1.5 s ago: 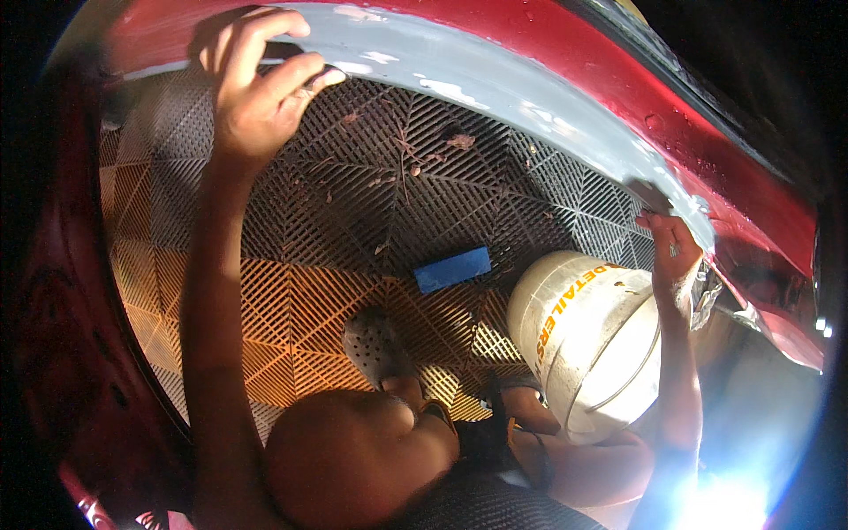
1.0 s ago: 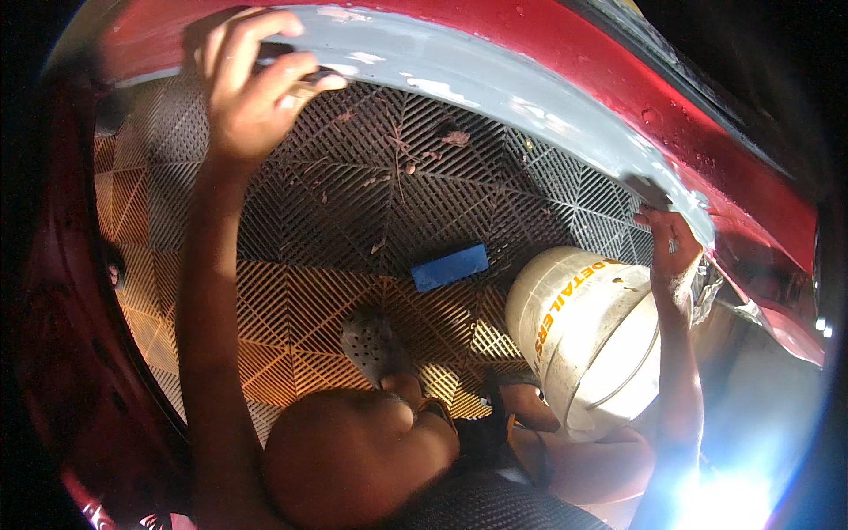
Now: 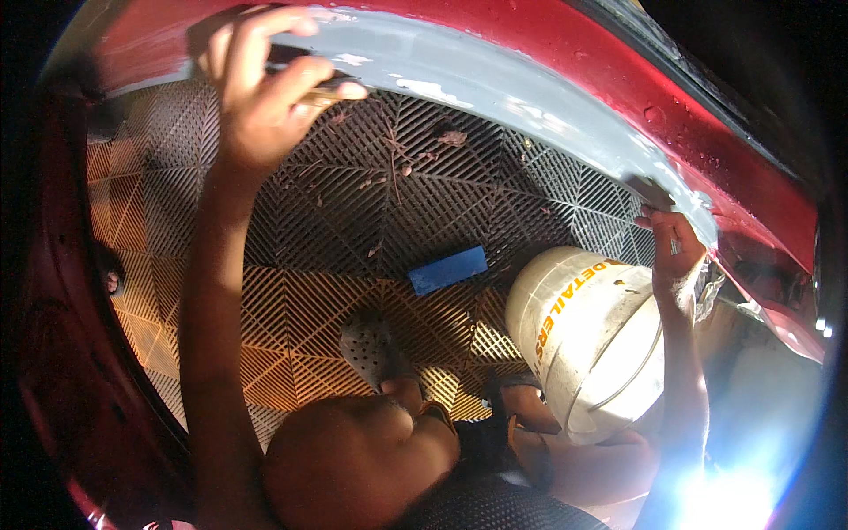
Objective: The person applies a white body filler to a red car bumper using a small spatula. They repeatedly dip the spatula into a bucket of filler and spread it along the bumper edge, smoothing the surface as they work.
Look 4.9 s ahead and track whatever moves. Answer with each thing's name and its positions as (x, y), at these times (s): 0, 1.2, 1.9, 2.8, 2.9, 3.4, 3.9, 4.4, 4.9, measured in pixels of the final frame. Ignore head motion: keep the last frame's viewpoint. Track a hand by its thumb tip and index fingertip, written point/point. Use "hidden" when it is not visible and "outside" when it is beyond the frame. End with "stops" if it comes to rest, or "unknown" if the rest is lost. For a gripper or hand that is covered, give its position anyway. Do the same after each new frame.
small sanding block wrapped in dark sandpaper: (292, 62) (437, 252) (286, 42) (251, 43) (288, 50) (490, 185) (476, 86) (408, 83) (489, 99)
left hand: (350, 87)/(311, 66) (446, 235)/(451, 229) (319, 56)/(318, 42) (302, 52)/(280, 44) (352, 63)/(330, 55) (488, 223)/(489, 182) outside (233, 2)/outside (239, 7)/outside
right hand: (658, 217)/(648, 219) (604, 292)/(594, 305) (628, 240)/(624, 228) (640, 239)/(631, 238) (637, 237)/(629, 234) (464, 198)/(466, 176) (450, 94)/(455, 68) (439, 82)/(402, 64) (472, 86)/(468, 70)

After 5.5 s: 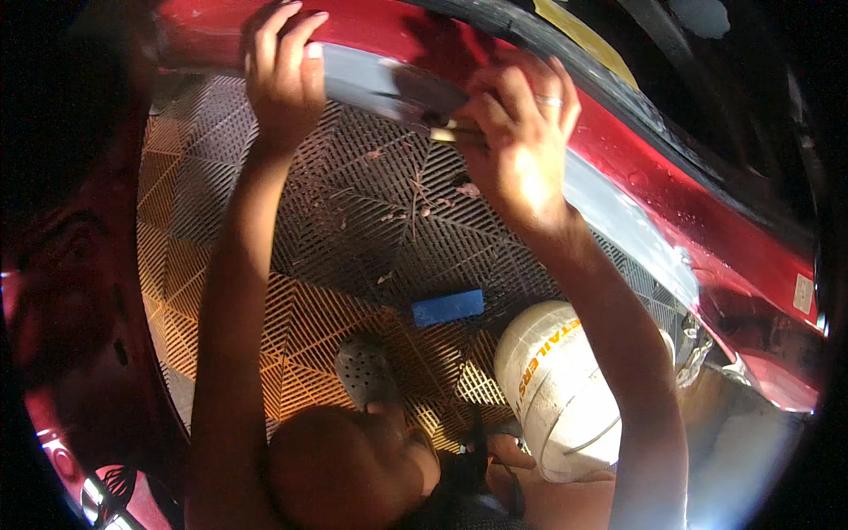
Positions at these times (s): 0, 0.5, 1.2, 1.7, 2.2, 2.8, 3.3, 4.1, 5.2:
small sanding block wrapped in dark sandpaper: (458, 130) (514, 168) (421, 146) (454, 134) (493, 180) (462, 135) (485, 149) (383, 102) (451, 134)
left hand: (311, 40)/(323, 11) (309, 45)/(322, 13) (310, 67)/(313, 23) (310, 51)/(316, 22) (310, 11)/outside (303, 1)/outside (304, 2)/outside (301, 8)/(291, 7) (300, 6)/outside
right hand: (470, 133)/(473, 116) (501, 149)/(512, 136) (438, 165)/(429, 128) (449, 145)/(456, 109) (494, 172)/(478, 138) (460, 134)/(462, 117) (467, 140)/(474, 132) (401, 104)/(401, 95) (447, 133)/(443, 115)

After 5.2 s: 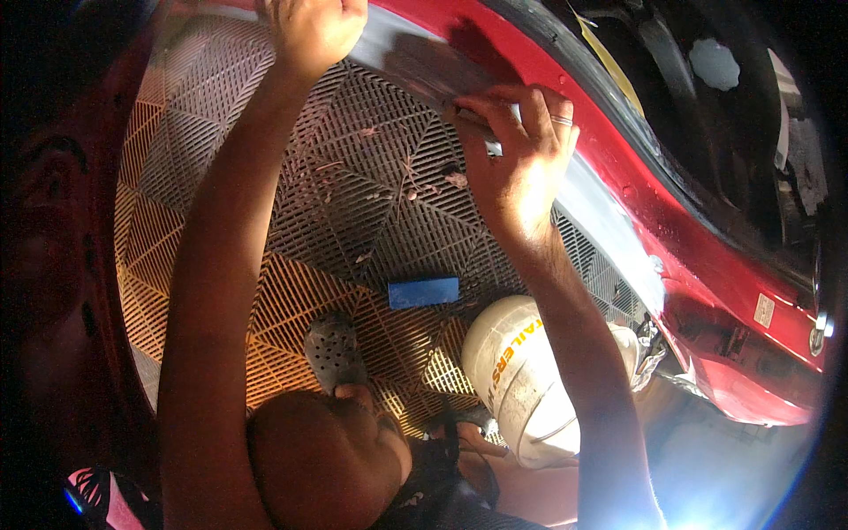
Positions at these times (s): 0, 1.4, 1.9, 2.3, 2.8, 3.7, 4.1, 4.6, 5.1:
small sanding block wrapped in dark sandpaper: (473, 122) (424, 96) (445, 251) (535, 373) (589, 391) (487, 228) (495, 261) (395, 86) (372, 79)
left hand: outside outside outside (327, 29)/(334, 20) (518, 193)/(528, 187) (496, 221)/(495, 211) (510, 266)/(506, 246) (383, 97)/(412, 76) (378, 97)/(409, 76)
right hand: (468, 121)/(471, 103) (441, 109)/(436, 89) (436, 241)/(453, 218) (526, 352)/(522, 359) (596, 363)/(581, 366) (525, 276)/(525, 228) (509, 274)/(507, 260) (591, 273)/(591, 266) (586, 275)/(587, 271)

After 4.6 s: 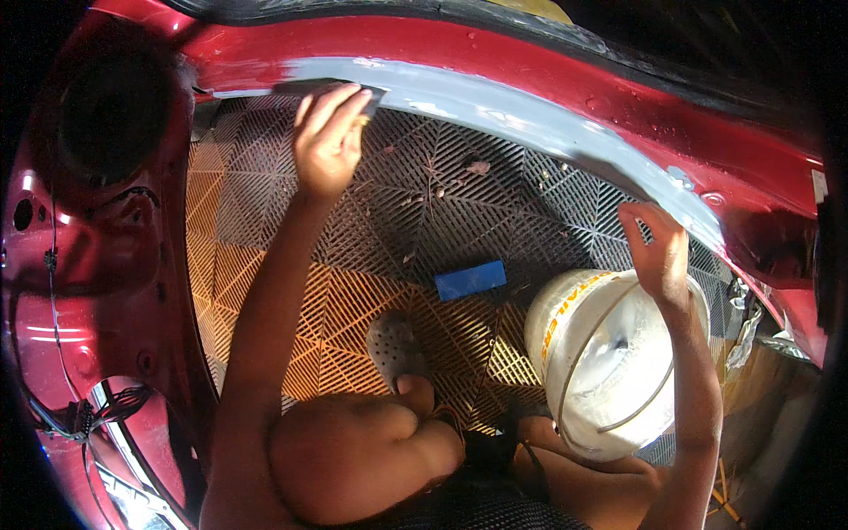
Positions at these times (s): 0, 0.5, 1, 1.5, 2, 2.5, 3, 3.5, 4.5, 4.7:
small sanding block wrapped in dark sandpaper: (360, 105) (346, 106) (350, 105) (343, 104) (357, 107) (352, 105) (351, 106) (350, 102) (404, 116) (364, 106)
left hand: (359, 116)/(366, 93) (358, 117)/(369, 93) (357, 119)/(370, 91) (347, 120)/(362, 91) (357, 117)/(369, 91) (354, 120)/(368, 94) (354, 116)/(368, 92) (349, 116)/(362, 92) (379, 126)/(394, 99) (372, 122)/(384, 96)

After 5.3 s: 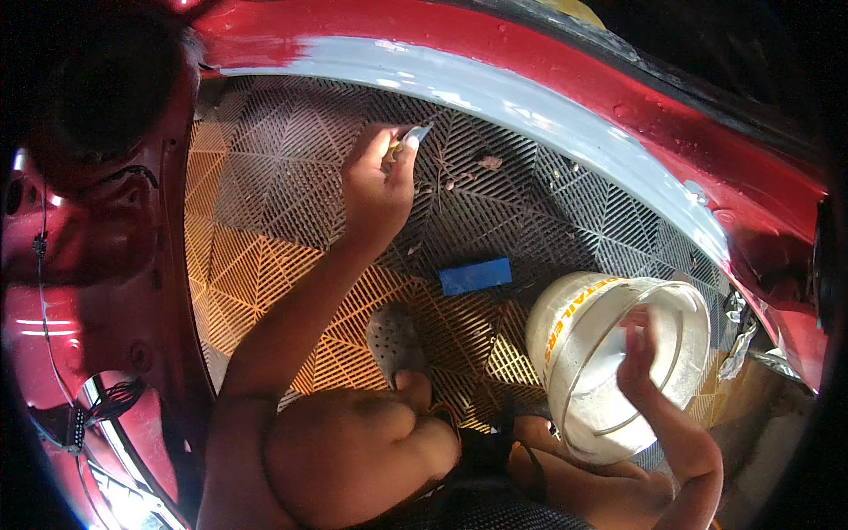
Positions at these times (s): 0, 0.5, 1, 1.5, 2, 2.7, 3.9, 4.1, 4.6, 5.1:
small sanding block wrapped in dark sandpaper: (405, 142) (487, 227) (304, 86) (443, 113) (356, 84) (458, 110) (427, 104) (433, 107) (392, 98) (417, 108)
left hand: (413, 139)/(415, 133) (490, 213)/(504, 210) (321, 72)/(319, 64) (428, 125)/(451, 98) (370, 71)/(361, 63) (456, 92)/(439, 106) (449, 92)/(427, 90) (447, 91)/(422, 94) (426, 87)/(396, 93) (454, 95)/(427, 96)
right hand: (629, 319)/(619, 320) (667, 314)/(654, 346) (430, 141)/(411, 93) (587, 244)/(588, 230) (585, 253)/(581, 243) (622, 249)/(617, 241) (627, 251)/(622, 245) stops

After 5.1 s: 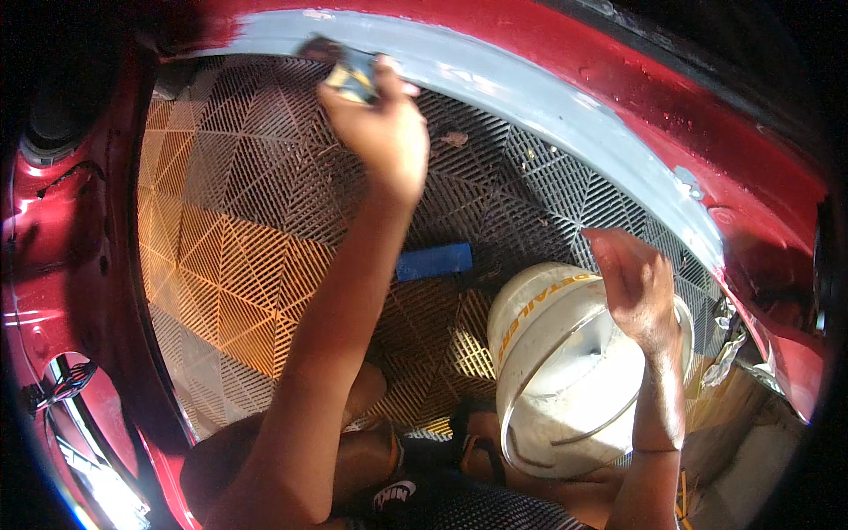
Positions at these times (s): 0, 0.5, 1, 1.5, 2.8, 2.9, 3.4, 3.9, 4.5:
small sanding block wrapped in dark sandpaper: (358, 77) (389, 86) (361, 80) (334, 74) (344, 74) (395, 85) (383, 77) (342, 73) (381, 77)
left hand: (398, 61)/(371, 64) (404, 64)/(382, 59) (378, 58)/(370, 57) (391, 61)/(366, 57) (386, 60)/(368, 60) (407, 65)/(387, 63) (388, 58)/(367, 64) stops

